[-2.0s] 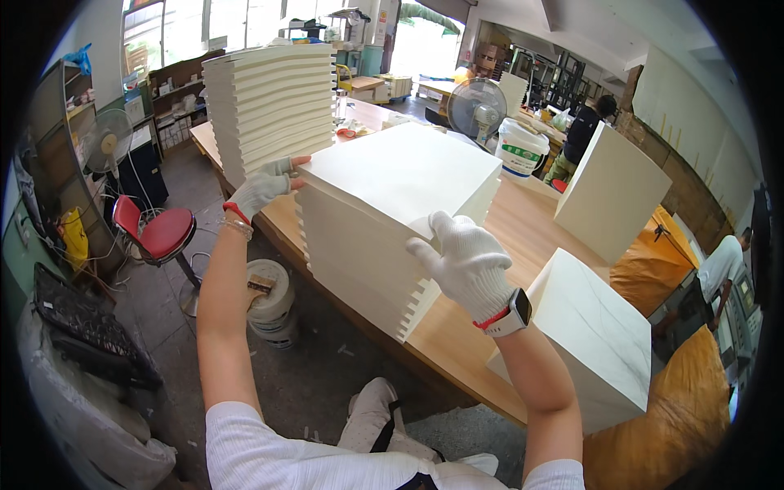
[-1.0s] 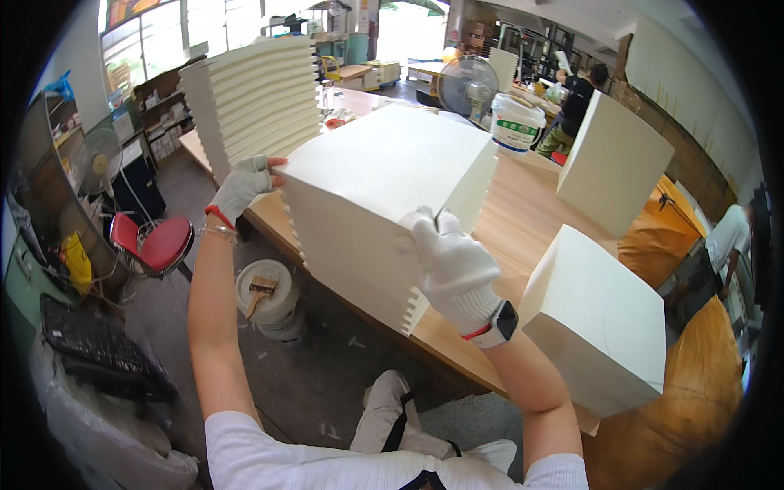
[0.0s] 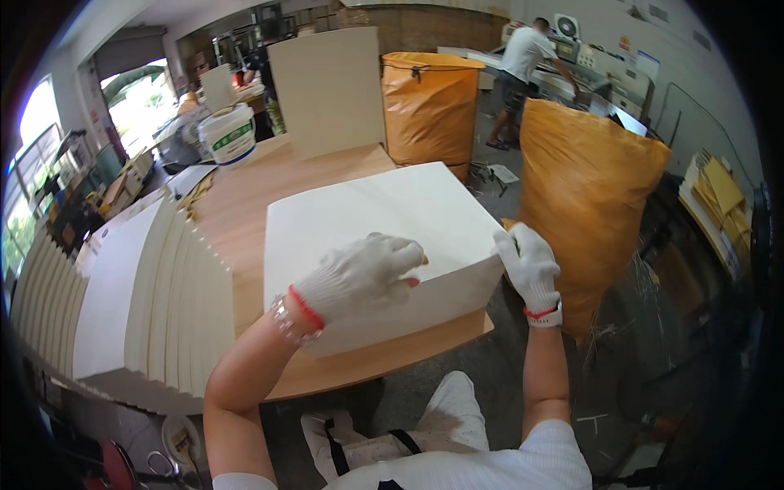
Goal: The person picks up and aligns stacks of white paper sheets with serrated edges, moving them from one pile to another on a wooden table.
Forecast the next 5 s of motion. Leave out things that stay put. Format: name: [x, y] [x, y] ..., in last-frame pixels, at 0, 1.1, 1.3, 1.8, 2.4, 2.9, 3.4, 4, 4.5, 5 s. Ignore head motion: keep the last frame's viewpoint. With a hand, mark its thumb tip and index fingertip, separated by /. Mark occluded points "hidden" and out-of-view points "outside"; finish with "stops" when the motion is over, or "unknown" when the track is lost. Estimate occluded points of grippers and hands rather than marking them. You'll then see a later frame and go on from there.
left hand: [401, 282]/[410, 266] [437, 273]/[440, 229] [430, 274]/[439, 239] [437, 267]/[448, 237] [426, 262]/[446, 248] [431, 266]/[450, 246] [435, 267]/[444, 246] [427, 265]/[446, 247] [429, 267]/[445, 243] [433, 276]/[448, 240]
right hand: [498, 234]/[509, 246] [492, 214]/[493, 196] [489, 215]/[492, 194] [492, 216]/[494, 198] [488, 214]/[492, 194] [490, 215]/[493, 200] [491, 213]/[496, 198] [492, 212]/[495, 200] stops

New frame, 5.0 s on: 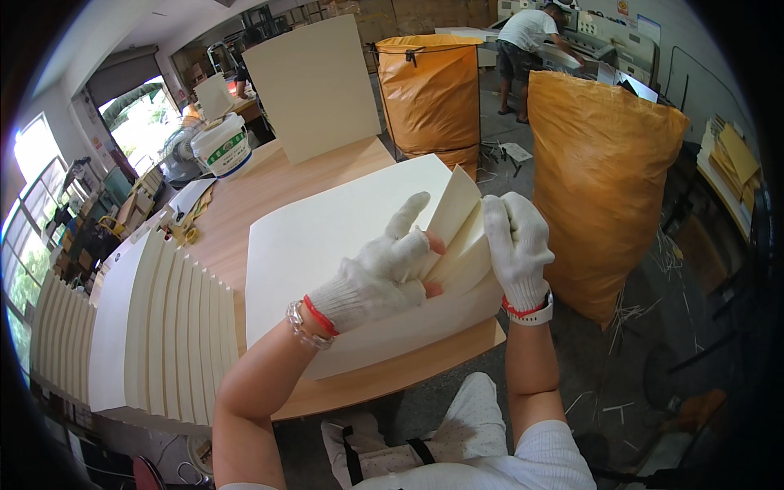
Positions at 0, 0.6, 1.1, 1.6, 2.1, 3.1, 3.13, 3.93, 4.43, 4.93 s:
left hand: [426, 290]/[439, 249] [425, 281]/[430, 258] [417, 281]/[436, 252] [429, 288]/[433, 266] [406, 283]/[445, 262] [418, 282]/[433, 263] [415, 281]/[433, 265] [413, 280]/[436, 266] [424, 290]/[441, 264] [428, 288]/[443, 261]
right hand: [489, 210]/[490, 202] [490, 213]/[491, 199] [490, 212]/[490, 204] [492, 209]/[493, 205] [490, 212]/[492, 210] [492, 206]/[500, 223] stops

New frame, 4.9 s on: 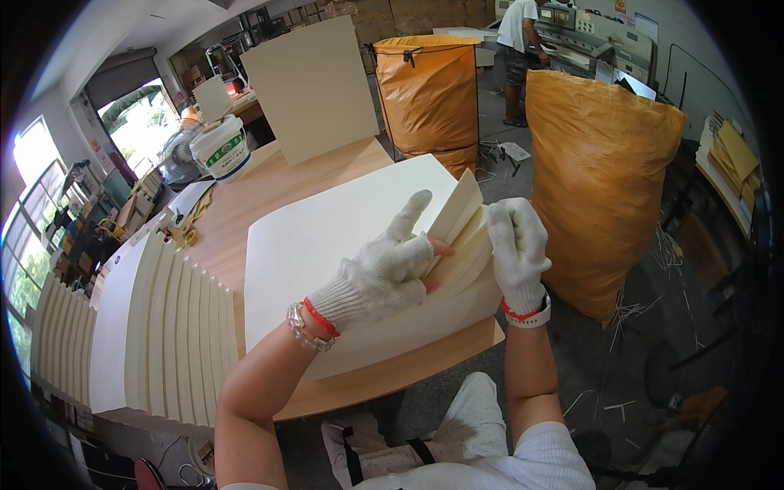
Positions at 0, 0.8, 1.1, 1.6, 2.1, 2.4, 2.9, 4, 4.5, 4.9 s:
batch of white paper sheets: [354, 236] [356, 235] [356, 236] [356, 236] [358, 235] [359, 235] [360, 236] [153, 215] [112, 211] [87, 196]
left hand: [425, 288]/[440, 260] [421, 283]/[440, 261] [424, 289]/[432, 263] [406, 281]/[436, 266] [421, 287]/[435, 261] [413, 284]/[435, 266] [424, 289]/[437, 265] [122, 234]/[93, 210] [84, 231]/[50, 209] [93, 145]/[50, 114]
right hand: [489, 208]/[495, 224] [491, 208]/[494, 225] [492, 209]/[494, 224] [492, 208]/[495, 226] [492, 210]/[494, 225] [493, 208]/[494, 220] [501, 211]/[499, 219] [290, 347]/[280, 320] [248, 359]/[237, 298] [170, 287]/[154, 280]

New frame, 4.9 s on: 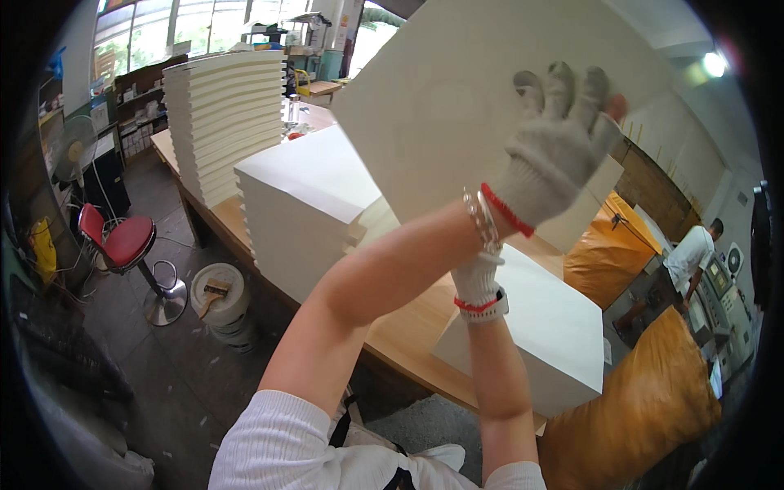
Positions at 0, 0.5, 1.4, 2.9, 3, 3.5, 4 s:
batch of white paper sheets: [490, 104] [340, 162] [333, 164] [413, 176] stops
left hand: [585, 141]/[602, 97] [250, 155]/[250, 147] [241, 174]/[250, 162] [554, 360]/[556, 356] [554, 360]/[557, 357] [552, 366]/[565, 352] [559, 369]/[574, 358]
right hand: [483, 221]/[467, 200] [372, 192]/[394, 191] [347, 230]/[376, 201] [601, 346]/[604, 361] [603, 344]/[605, 358] [605, 358]/[614, 351] [613, 357]/[619, 351]

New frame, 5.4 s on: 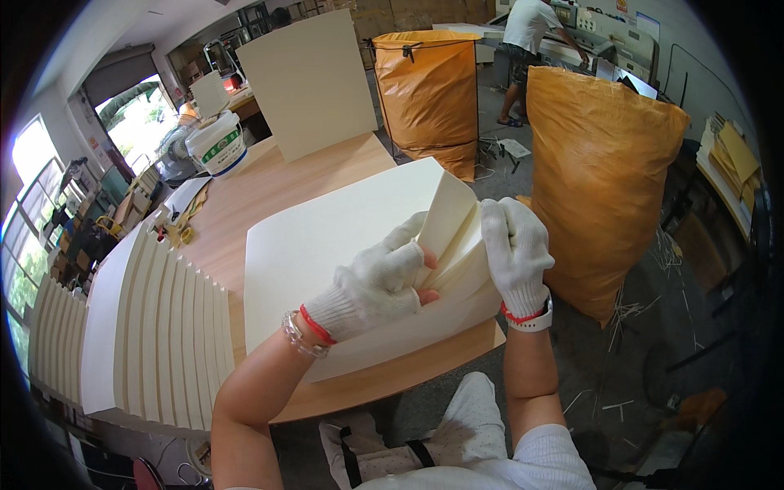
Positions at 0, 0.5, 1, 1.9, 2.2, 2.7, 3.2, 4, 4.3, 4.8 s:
left hand: [424, 292]/[426, 271] [421, 293]/[444, 259] [426, 299]/[440, 264] [407, 289]/[444, 263] [419, 289]/[434, 268] [424, 293]/[434, 262] [418, 287]/[429, 269] [413, 291]/[436, 272] [413, 285]/[438, 262] [426, 296]/[435, 265]
right hand: [485, 221]/[487, 204] [484, 219]/[483, 204] [481, 221]/[484, 208] [484, 216]/[487, 214] [483, 218]/[487, 217] [482, 219]/[485, 216] [485, 216]/[488, 221] [484, 215]/[491, 228] stops

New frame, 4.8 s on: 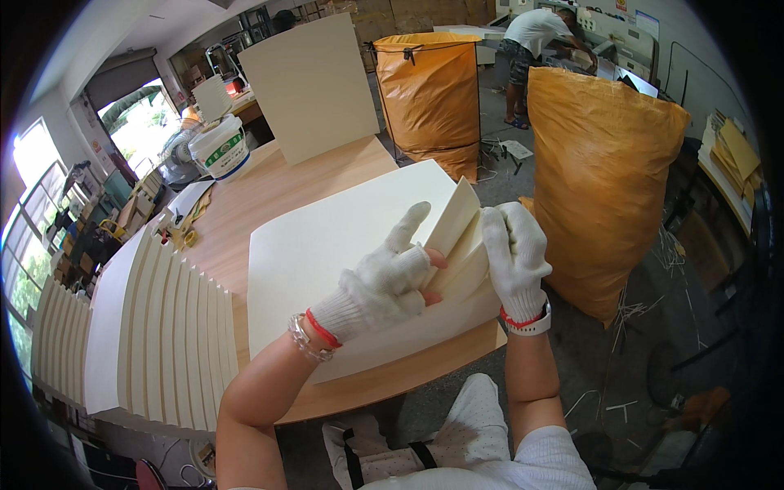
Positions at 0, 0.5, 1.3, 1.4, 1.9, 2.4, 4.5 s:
right hand: [487, 214]/[494, 229] [486, 215]/[492, 226] [488, 215]/[493, 230] [487, 215]/[492, 230] [489, 213]/[493, 228] [490, 215]/[492, 229] [512, 224]/[514, 219]

